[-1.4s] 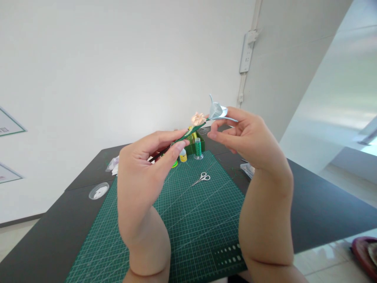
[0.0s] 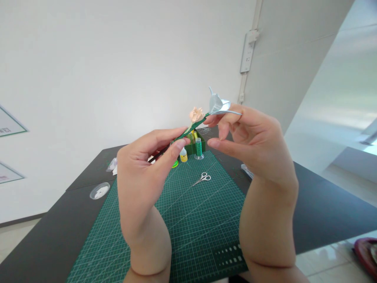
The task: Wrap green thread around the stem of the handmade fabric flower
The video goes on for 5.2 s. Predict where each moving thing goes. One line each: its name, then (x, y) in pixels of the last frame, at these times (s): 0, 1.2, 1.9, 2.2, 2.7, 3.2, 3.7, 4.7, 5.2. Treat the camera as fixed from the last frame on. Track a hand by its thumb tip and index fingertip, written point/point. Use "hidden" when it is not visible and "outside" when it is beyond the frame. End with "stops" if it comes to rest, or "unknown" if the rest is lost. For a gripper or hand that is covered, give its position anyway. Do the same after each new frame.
fabric flower sprig with peach bud, blue leaves and green stem: (196, 123) (200, 123) (213, 161) (218, 173) (222, 166) (180, 123) (180, 124) (221, 173) (226, 178)
left hand: (183, 141)/(186, 131) (186, 140)/(188, 129) (190, 158)/(200, 158) (199, 176)/(209, 176) (196, 173)/(205, 172) (169, 140)/(168, 127) (172, 137)/(172, 128) (198, 174)/(205, 178) (198, 180)/(205, 182)
right hand: (206, 141)/(219, 142) (189, 142)/(188, 142) (207, 152)/(202, 154) (220, 131)/(216, 133) (201, 128)/(198, 130) (195, 159)/(196, 164) (200, 181)/(198, 183) (231, 154)/(228, 145) (210, 133)/(206, 138)

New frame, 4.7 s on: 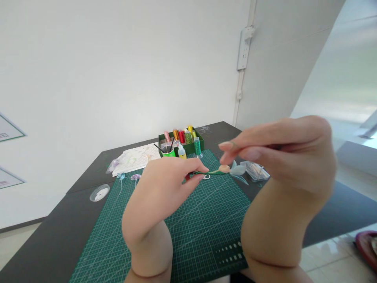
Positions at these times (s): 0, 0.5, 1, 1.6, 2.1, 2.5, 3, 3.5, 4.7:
fabric flower sprig with peach bud, blue leaves and green stem: (221, 171) (227, 177) (205, 140) (195, 121) (190, 113) (181, 113) (215, 165) (227, 178) (176, 115)
left hand: (197, 174)/(205, 178) (198, 180)/(205, 181) (185, 153)/(194, 146) (182, 138)/(186, 128) (178, 134)/(181, 120) (174, 131)/(174, 121) (194, 171)/(200, 174) (198, 181)/(207, 183) (165, 135)/(164, 122)
right hand: (231, 152)/(228, 142) (209, 130)/(205, 136) unknown

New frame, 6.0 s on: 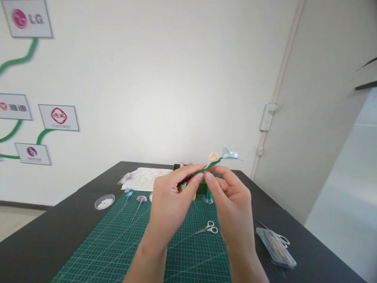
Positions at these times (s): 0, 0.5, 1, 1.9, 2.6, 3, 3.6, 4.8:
fabric flower sprig with peach bud, blue leaves and green stem: (211, 164) (212, 168) (223, 206) (236, 239) (232, 224) (236, 237) (229, 207) (221, 197)
left hand: (200, 174)/(207, 166) (197, 180)/(204, 178) (201, 210)/(206, 213) (206, 233)/(211, 240) (202, 226)/(209, 228) (213, 235)/(217, 234) (197, 206)/(201, 212) (202, 200)/(208, 200)
right hand: (205, 173)/(201, 176) (211, 188)/(202, 186) (241, 229)/(231, 226) (224, 185)/(213, 179) (219, 179)/(211, 171) (217, 179)/(210, 170) (217, 186)/(208, 183) outside/(246, 266)

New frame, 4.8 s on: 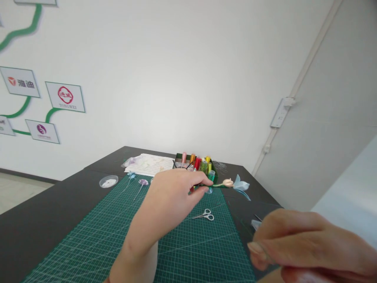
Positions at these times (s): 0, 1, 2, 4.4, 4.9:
fabric flower sprig with peach bud, blue leaves and green stem: (224, 186) (236, 219) (211, 163) (218, 187) (220, 185)
left hand: (205, 187)/(210, 187) (210, 209)/(220, 215) (186, 171)/(200, 164) (201, 189)/(210, 189) (200, 186)/(210, 186)
right hand: outside/(255, 252) (275, 198)/(249, 178) (233, 170)/(202, 180) unknown

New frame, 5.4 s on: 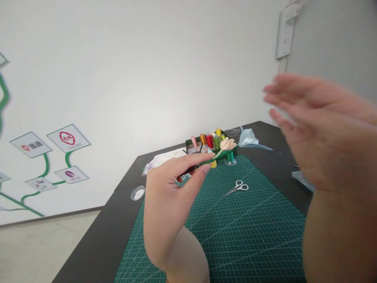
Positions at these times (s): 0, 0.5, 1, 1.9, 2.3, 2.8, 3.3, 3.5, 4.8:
fabric flower sprig with peach bud, blue leaves and green stem: (225, 151) (203, 140) (228, 158) (257, 189) (192, 135) (195, 135) (219, 156) (229, 173) (232, 147)
left hand: (204, 164)/(214, 157) (194, 154)/(198, 145) (210, 169)/(218, 165) (218, 189)/(228, 191) (179, 154)/(182, 147) (184, 151)/(183, 139) (203, 166)/(211, 161) (214, 179)/(223, 177) (207, 162)/(216, 157)

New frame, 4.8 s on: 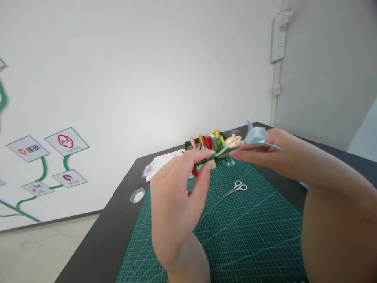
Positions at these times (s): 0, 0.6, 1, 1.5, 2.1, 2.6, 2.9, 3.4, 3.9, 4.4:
fabric flower sprig with peach bud, blue leaves and green stem: (230, 147) (208, 129) (210, 128) (219, 129) (227, 126) (217, 140) (209, 158) (209, 162) (209, 160) (206, 204)
left hand: (207, 162)/(215, 158) (200, 145)/(204, 135) (201, 143)/(207, 133) (207, 144)/(214, 133) (219, 140)/(201, 114) (206, 142)/(189, 123) (200, 140)/(185, 124) (195, 140)/(184, 128) (194, 149)/(190, 140) (192, 192)/(211, 207)
right hand: (228, 158)/(226, 160) (239, 139)/(227, 150) (243, 129)/(248, 132) (221, 139)/(208, 137) (214, 133)/(222, 137) (214, 142)/(221, 147) (207, 161)/(213, 161) (205, 163)/(210, 164) (203, 163)/(213, 163) (202, 201)/(211, 206)

